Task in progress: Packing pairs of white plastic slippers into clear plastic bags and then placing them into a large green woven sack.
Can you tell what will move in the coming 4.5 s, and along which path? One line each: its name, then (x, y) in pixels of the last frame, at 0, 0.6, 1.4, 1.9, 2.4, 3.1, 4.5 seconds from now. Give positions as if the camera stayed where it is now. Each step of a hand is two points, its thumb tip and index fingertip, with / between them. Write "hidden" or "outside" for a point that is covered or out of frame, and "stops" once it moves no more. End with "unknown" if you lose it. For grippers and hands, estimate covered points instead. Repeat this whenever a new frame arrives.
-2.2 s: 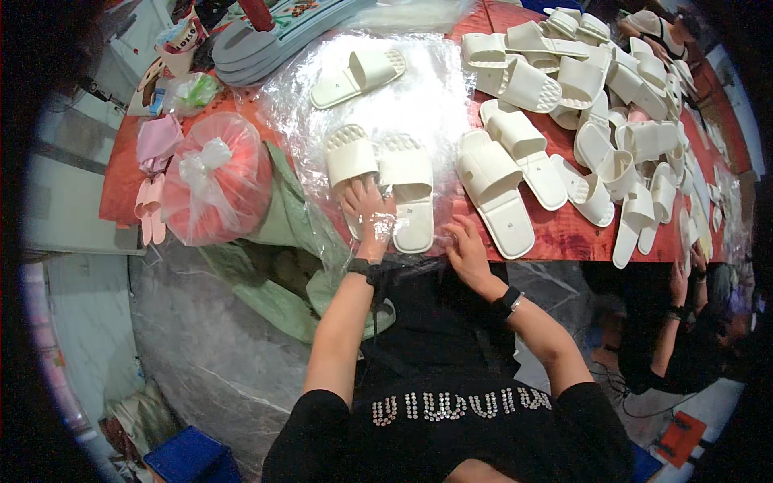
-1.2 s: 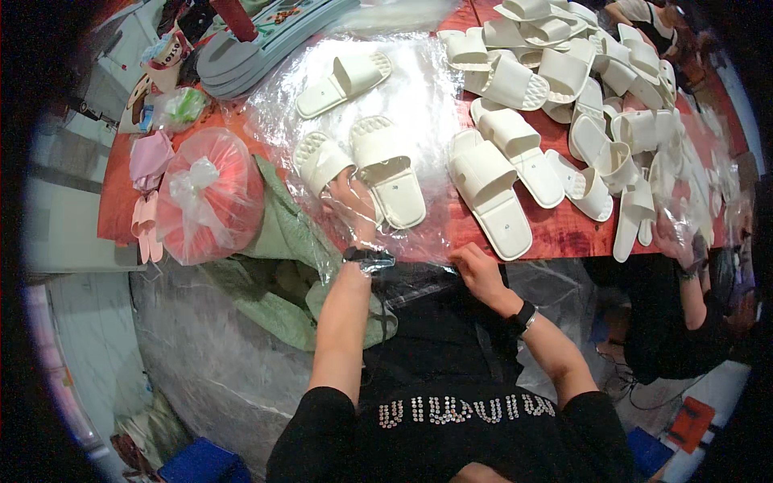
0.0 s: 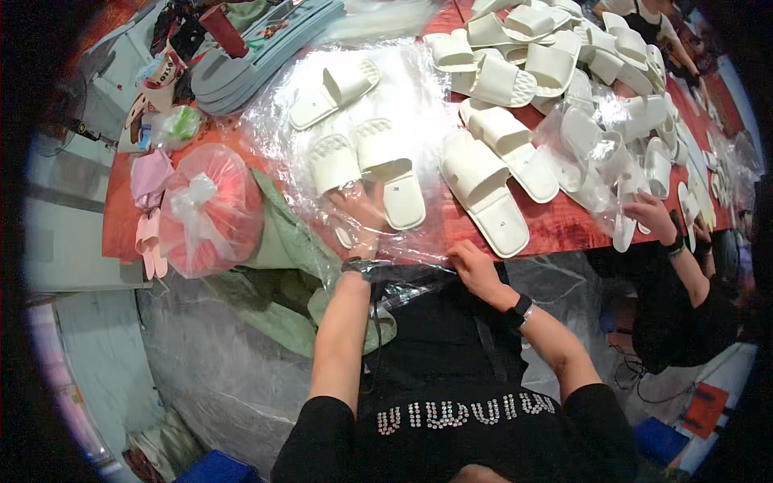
pair of white slippers: (366, 179) (374, 191) (374, 191) (374, 191) (370, 210) (371, 201) (283, 273)
clear plastic bag: (374, 208) (387, 215) (379, 227) (378, 213) (376, 210) (375, 200) (270, 271)
clear plastic bag: (592, 151) (592, 151) (592, 151) (592, 151) (592, 151) (592, 151) (534, 299)
left hand: (369, 187)/(353, 183) (377, 274)/(363, 243) (326, 293)/(325, 260) (351, 318)/(350, 280) (337, 251)/(332, 246) (375, 243)/(386, 228) (254, 273)/(262, 262)
right hand: (454, 259)/(451, 254) (472, 268)/(462, 255) (440, 285)/(442, 275) (441, 230)/(445, 244) (437, 208)/(447, 214) (555, 233)/(581, 230) (557, 278)/(545, 259)

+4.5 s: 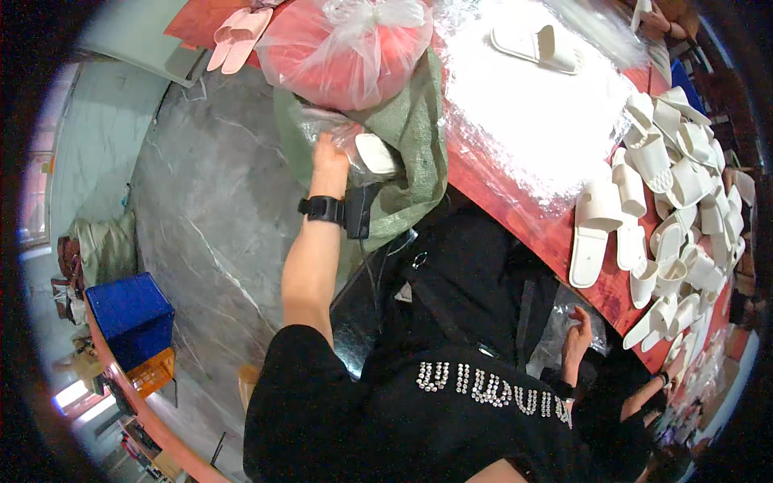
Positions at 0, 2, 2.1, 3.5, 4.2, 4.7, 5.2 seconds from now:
clear plastic bag: (560, 332) (646, 264) (648, 246) (672, 240) (621, 232) (582, 203) (577, 200)
left hand: (326, 131)/(343, 126) (511, 214)/(520, 170) (549, 240)/(558, 184) (618, 180)/(631, 183) (520, 119)/(540, 122) (502, 149)/(502, 117) (509, 163)/(516, 141)
right hand: (576, 328)/(578, 306) (569, 318)/(574, 306) (544, 317)/(547, 300) (689, 259)/(677, 222) (648, 270)/(639, 268) (574, 250)/(594, 227) (576, 238)/(579, 227)

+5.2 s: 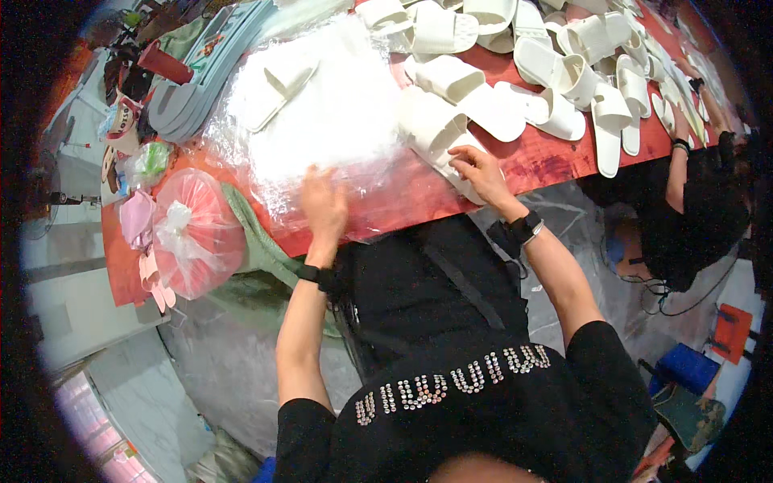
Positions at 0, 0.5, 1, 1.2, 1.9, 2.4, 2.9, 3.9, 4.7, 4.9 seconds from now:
clear plastic bag: (380, 169) (371, 183) (331, 150) (331, 146) (337, 157) (345, 162) (339, 159) (388, 141) (372, 140) (375, 140)
pair of white slippers: (457, 121) (457, 121) (457, 121) (457, 121) (457, 121) (457, 121) (456, 120) (462, 221) (426, 189) (430, 187)
left hand: (344, 186)/(331, 167) (430, 205)/(408, 165) (260, 172)/(269, 158) (292, 181)/(300, 176) (316, 224)/(314, 223) (379, 203)/(363, 174) (340, 192)/(340, 181) (371, 138)/(371, 130) (352, 185)/(352, 165) (368, 186)/(373, 166)
right hand: (455, 164)/(449, 154) (433, 156)/(432, 140) (417, 169)/(427, 141) (395, 171)/(420, 125) (417, 160)/(420, 133) (424, 150)/(424, 136) (461, 126)/(456, 100) (468, 230)/(468, 218) (432, 183)/(426, 172) (430, 183)/(423, 172)

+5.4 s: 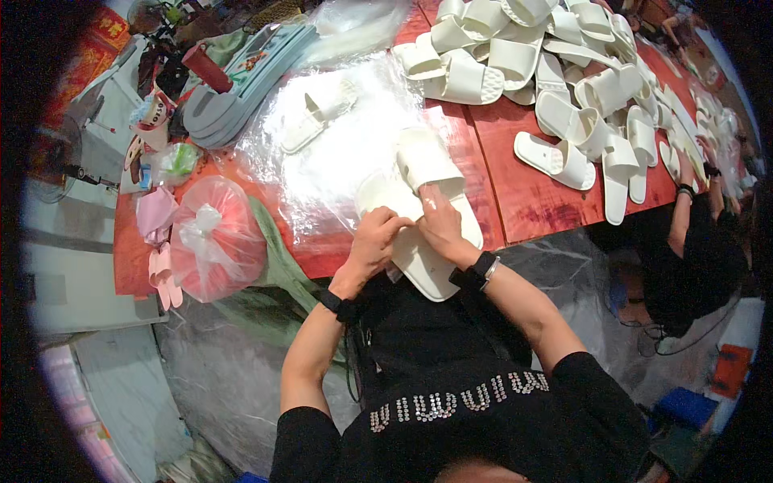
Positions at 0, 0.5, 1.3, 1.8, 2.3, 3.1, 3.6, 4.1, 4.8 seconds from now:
clear plastic bag: (408, 169) (410, 168) (389, 160) (398, 193) (391, 212) (414, 205) (414, 206) (421, 209) (417, 196)
pair of white slippers: (422, 211) (409, 207) (382, 191) (389, 218) (381, 201) (410, 182) (409, 185) (409, 185) (411, 197)
left hand: (394, 230)/(409, 222) (421, 249)/(400, 231) (382, 196)/(377, 200) (403, 225)/(395, 203) (378, 199)/(368, 194) (418, 194)/(400, 179) (453, 246)/(456, 222) (368, 304)/(373, 283) (378, 252)/(378, 254)
right hand: (422, 214)/(421, 193) (447, 192)/(453, 158) (444, 200)/(427, 173) (401, 252)/(376, 243) (437, 315)/(418, 306) (476, 262)/(465, 234) (482, 257)/(473, 240) (505, 260)/(498, 244) (482, 237)/(485, 242)

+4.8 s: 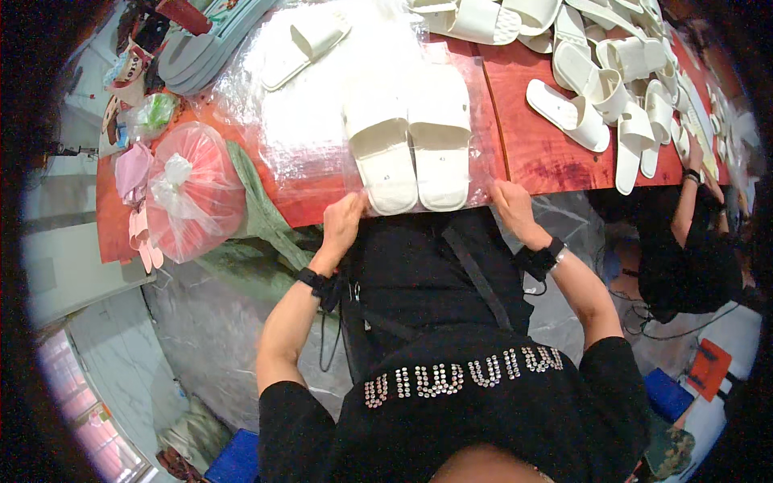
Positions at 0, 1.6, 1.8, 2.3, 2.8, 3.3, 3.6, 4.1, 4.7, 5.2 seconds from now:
clear plastic bag: (414, 139) (413, 135) (413, 135) (406, 144) (247, 242) (256, 284) (279, 251) (252, 311) (252, 270) hidden
pair of white slippers: (408, 140) (409, 136) (411, 134) (407, 146) (246, 245) (252, 299) (276, 261) (242, 316) (249, 281) hidden
green woven sack: (260, 251) (260, 251) (260, 251) (260, 251) (260, 251) (260, 251) (256, 274) (256, 273) (254, 278) (263, 280)
left hand: (369, 200)/(368, 202) (417, 214)/(429, 171) (422, 215)/(429, 173) (399, 183)/(414, 161) (216, 288)/(208, 269) (243, 301)/(241, 295) (273, 266)/(271, 264) (251, 320)/(248, 322) (272, 296)/(263, 293) (324, 337)/(314, 310)
right hand: (484, 188)/(487, 194) (474, 203)/(473, 173) (478, 201)/(479, 187) (482, 178)/(477, 175) (430, 268)/(419, 236) (318, 272)/(306, 268) (330, 255)/(316, 252) (324, 237)/(326, 234) (313, 279)/(311, 278) (321, 264)/(310, 266)

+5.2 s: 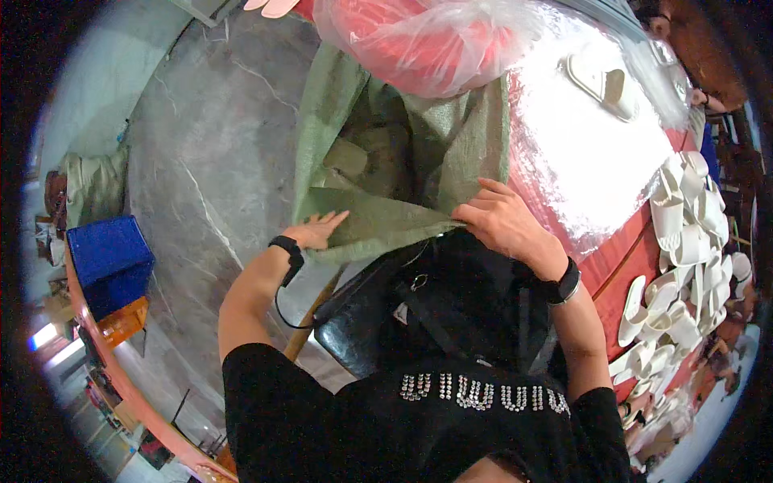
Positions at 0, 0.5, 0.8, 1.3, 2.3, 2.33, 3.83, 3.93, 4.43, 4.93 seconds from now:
green woven sack: (393, 163) (420, 154) (433, 136) (445, 188) (477, 160) (471, 159) (487, 168) stops
clear plastic bag: hidden hidden hidden hidden (592, 167) (592, 167) (607, 227) (600, 220) (598, 234) (598, 234)
single white slipper: (667, 217) (667, 217) (667, 217) (667, 217) (667, 217) (667, 217) (667, 217) (667, 217) (670, 217) (647, 219)
left hand: (327, 244)/(343, 212) (332, 175)/(340, 160) (259, 48)/(269, 33) (343, 263)/(351, 238) (512, 177)/(524, 144) (508, 173)/(520, 143) (603, 242)/(603, 235) (601, 230)/(598, 221) (664, 216)/(662, 207) (664, 222)/(665, 204)
right hand: (471, 224)/(462, 215) (486, 217)/(475, 209) (551, 159)/(547, 146) (548, 211)/(546, 205) (559, 214)/(571, 191) (559, 218)/(571, 195) (565, 293)/(586, 274) (558, 290)/(581, 272) (546, 282)/(565, 264) (547, 285)/(566, 266)

